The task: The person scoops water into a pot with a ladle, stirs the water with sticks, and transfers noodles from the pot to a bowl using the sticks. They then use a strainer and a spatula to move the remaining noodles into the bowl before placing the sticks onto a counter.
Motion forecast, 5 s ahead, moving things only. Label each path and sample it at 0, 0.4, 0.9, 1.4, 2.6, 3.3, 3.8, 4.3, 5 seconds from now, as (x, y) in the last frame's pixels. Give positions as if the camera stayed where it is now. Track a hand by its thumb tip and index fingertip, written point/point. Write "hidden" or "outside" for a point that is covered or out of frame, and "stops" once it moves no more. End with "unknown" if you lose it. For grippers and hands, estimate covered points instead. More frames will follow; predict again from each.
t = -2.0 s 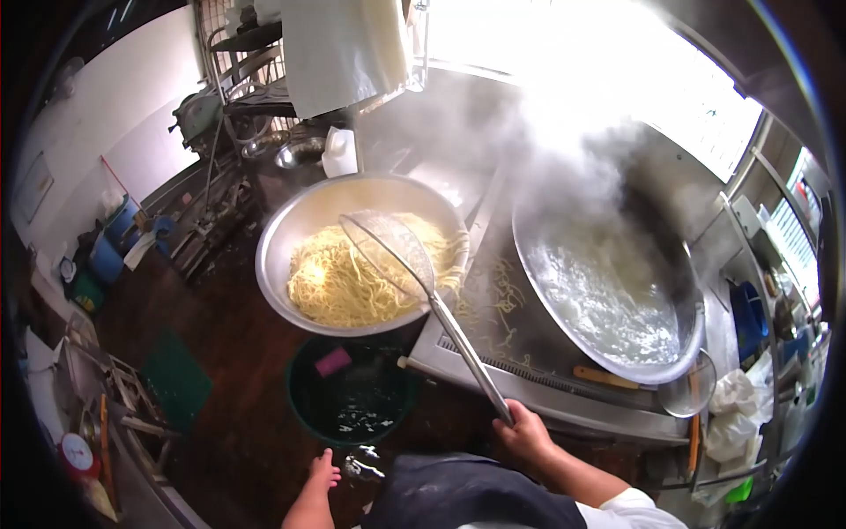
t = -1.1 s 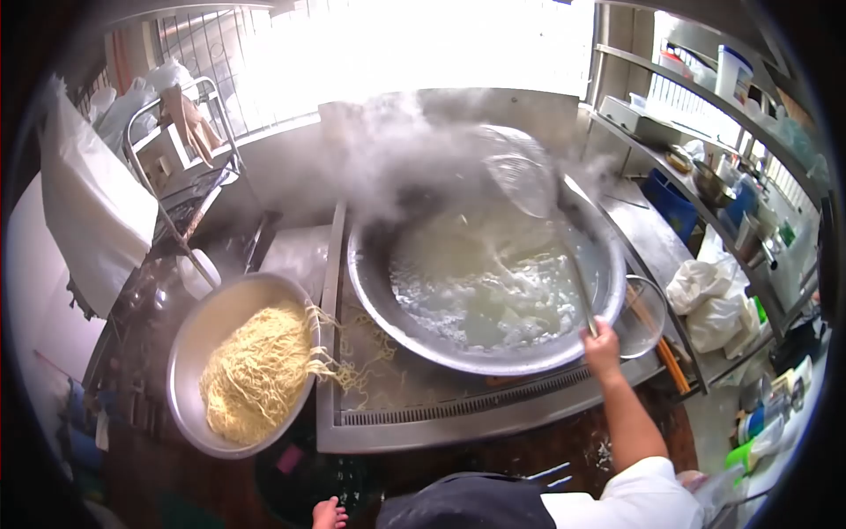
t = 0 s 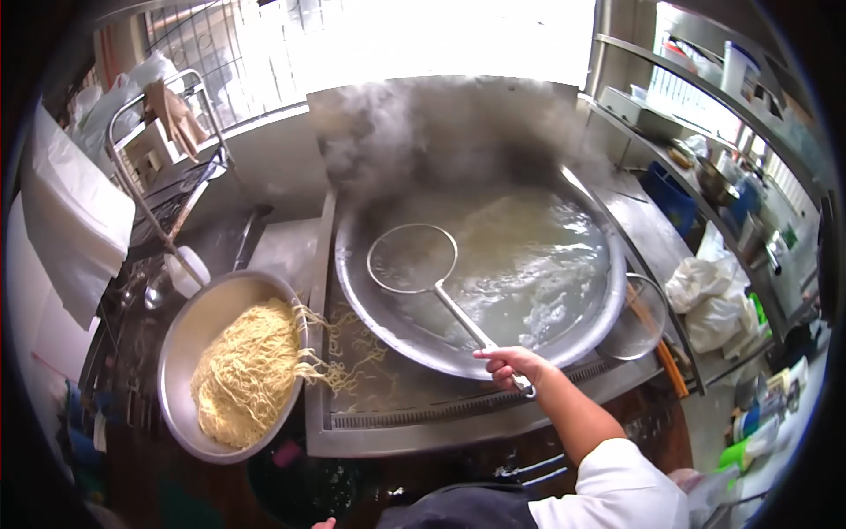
long-handled wire strainer: (423, 268) (562, 208) (488, 281) (426, 272) (419, 292) (545, 266) (416, 300) (563, 200) (449, 237)
left hand: (332, 517)/(334, 523) (334, 505)/(336, 511) outside (325, 509)/(328, 517) (329, 516)/(332, 522) (342, 527)/outside outside (333, 505)/(337, 511) outside
right hand: (486, 348)/(482, 352) (582, 305)/(586, 304) (514, 342)/(522, 344) (491, 350)/(480, 353) (488, 365)/(483, 368) (580, 349)/(580, 350) (492, 376)/(484, 379) (587, 299)/(591, 296) (477, 315)/(479, 313)

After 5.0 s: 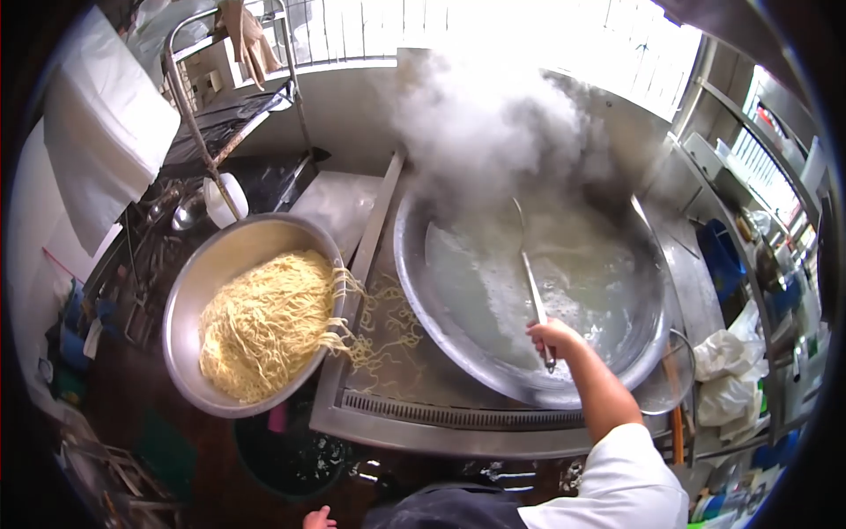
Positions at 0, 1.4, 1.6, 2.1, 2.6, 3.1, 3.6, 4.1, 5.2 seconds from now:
long-handled wire strainer: (522, 241) (269, 349) (329, 268) (649, 241) (551, 305) (503, 280) (632, 285) (499, 316) (294, 254)
left hand: (326, 506)/(327, 512) (306, 504)/(310, 508) (312, 501)/(315, 508) (313, 470)/(316, 476) (325, 513)/(328, 522) (296, 470)/(299, 475) (310, 499)/(312, 504) (315, 507)/(316, 511) (302, 511)/(304, 515)
right hand: (528, 330)/(529, 328) (412, 487)/(418, 481) (471, 463)/(473, 460) (651, 347)/(658, 343) (563, 398)/(567, 400) (557, 417)/(546, 412) (629, 375)/(633, 376) (531, 421)/(530, 423) (455, 459)/(461, 441)

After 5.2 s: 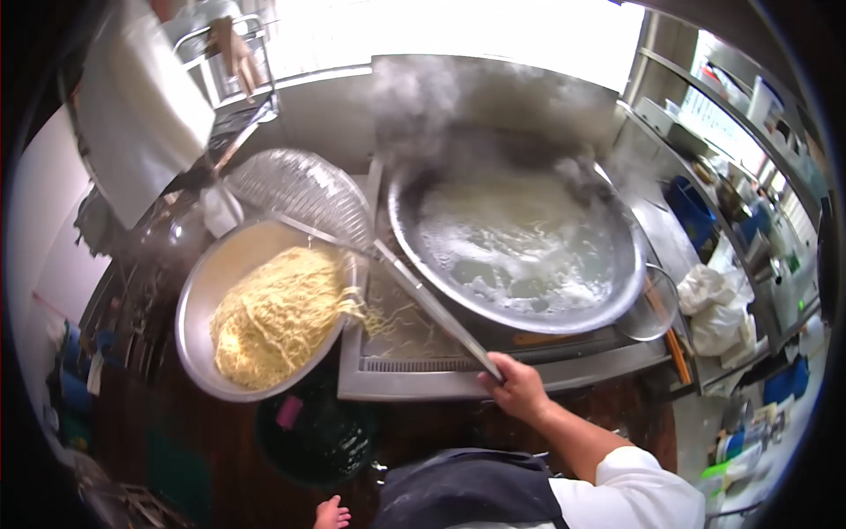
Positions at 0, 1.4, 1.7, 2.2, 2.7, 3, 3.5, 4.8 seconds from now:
long-handled wire strainer: (324, 214) (493, 218) (490, 210) (606, 217) (504, 246) (451, 226) (320, 265) (634, 222)
left hand: (338, 496)/(340, 503) (351, 484)/(350, 491) (339, 450)/(340, 458) (351, 480)/(351, 487) (365, 489)/(365, 496) (344, 478)/(344, 483) (341, 504)/(346, 510) (524, 407)/(515, 401)
right hand: (484, 374)/(485, 357) (510, 285)/(516, 290) (554, 293)/(543, 296) (619, 291)/(620, 293) (530, 319)/(530, 320) (506, 326)/(497, 326) (436, 426)/(438, 415) (656, 400)/(659, 393)

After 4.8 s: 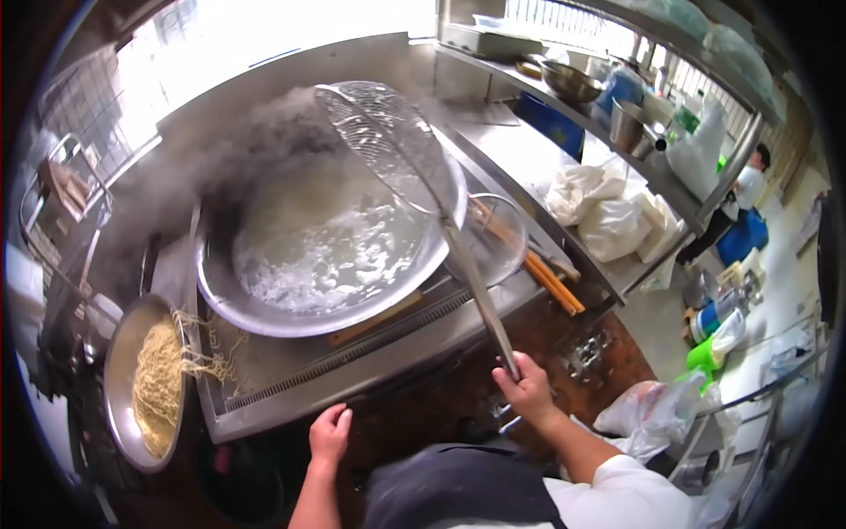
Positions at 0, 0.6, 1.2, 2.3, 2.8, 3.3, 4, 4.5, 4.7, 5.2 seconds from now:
long-handled wire strainer: (399, 165) (506, 207) (478, 254) stops
long metal spatula: (539, 251) (539, 251) (539, 251) (507, 183) (502, 117) (274, 294) (233, 369) (243, 364) (230, 359) (189, 332)
left hand: (348, 411)/(343, 405) (362, 333)/(348, 318) (367, 329)/(354, 326) (386, 371)/(354, 358) (365, 450)/(335, 440) (288, 496)/(281, 491) (195, 380)/(188, 355) (180, 315)/(180, 311) (140, 357)/(140, 357) (193, 442)/(178, 427)
right hand: (497, 370)/(503, 357) (543, 365)/(545, 363) (386, 376)/(387, 385) (566, 226)/(575, 220) (556, 235)/(560, 238) (381, 384)/(396, 389) (338, 408)/(343, 394) (325, 442)/(336, 432) (315, 426)/(325, 416) (247, 395)/(255, 391)

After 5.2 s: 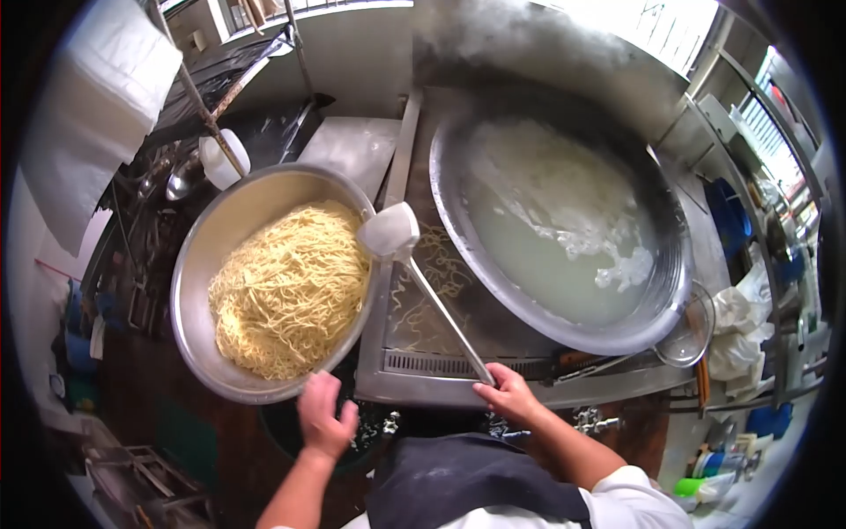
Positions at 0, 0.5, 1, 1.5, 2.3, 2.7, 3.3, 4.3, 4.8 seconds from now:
long metal spatula: (414, 267) (433, 255) (462, 344) (485, 333) (522, 358) (491, 344) (360, 227) (491, 342) (486, 328)
loose noodle strands: (436, 275) (436, 275) (408, 297) (423, 317) (451, 312) (446, 314) (319, 240) hidden hidden
left hand: (344, 403)/(329, 378) (389, 402)/(359, 369) (439, 347)/(415, 313) (409, 419)/(405, 400) (444, 338)/(442, 311) (446, 325)/(424, 305) (343, 280)/(298, 237) (283, 279)/(275, 272) (420, 279)/(398, 250)
right hand: (477, 383)/(477, 376) (441, 310)/(437, 323) (517, 426)/(516, 436) (570, 419)/(574, 411) (611, 394)/(619, 395) (582, 377)/(589, 378) (536, 272)/(548, 268) (588, 371)/(597, 368) (576, 366)/(584, 367)

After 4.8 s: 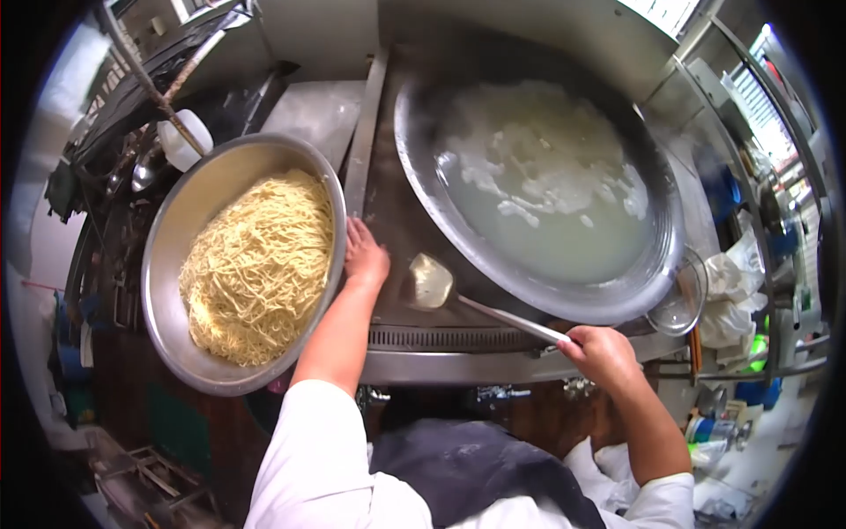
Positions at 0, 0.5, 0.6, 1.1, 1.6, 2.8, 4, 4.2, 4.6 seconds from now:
long-handled wire strainer: (671, 299) (671, 299) (671, 299) (671, 299) (671, 299) (671, 299) (671, 299) (719, 315) (751, 319)
long metal spatula: (463, 299) (473, 302) (459, 293) (352, 216) (403, 203) (357, 214) (715, 352) (710, 340) (687, 322)
left hand: (390, 246)/(364, 217) (408, 254)/(378, 245) (431, 265)/(401, 252) (324, 268)/(280, 225) (335, 307)/(319, 285) (263, 248)/(229, 223) (572, 344)/(558, 310) (576, 341)/(563, 313) (606, 369)/(577, 362)
right hand: (563, 341)/(572, 340) (566, 335)/(574, 336) (553, 328)/(561, 330) (541, 287)/(542, 282) (527, 206)/(547, 201) (535, 310)/(542, 300) (723, 407)/(722, 410) (722, 387)/(721, 390) (698, 364)/(694, 369)

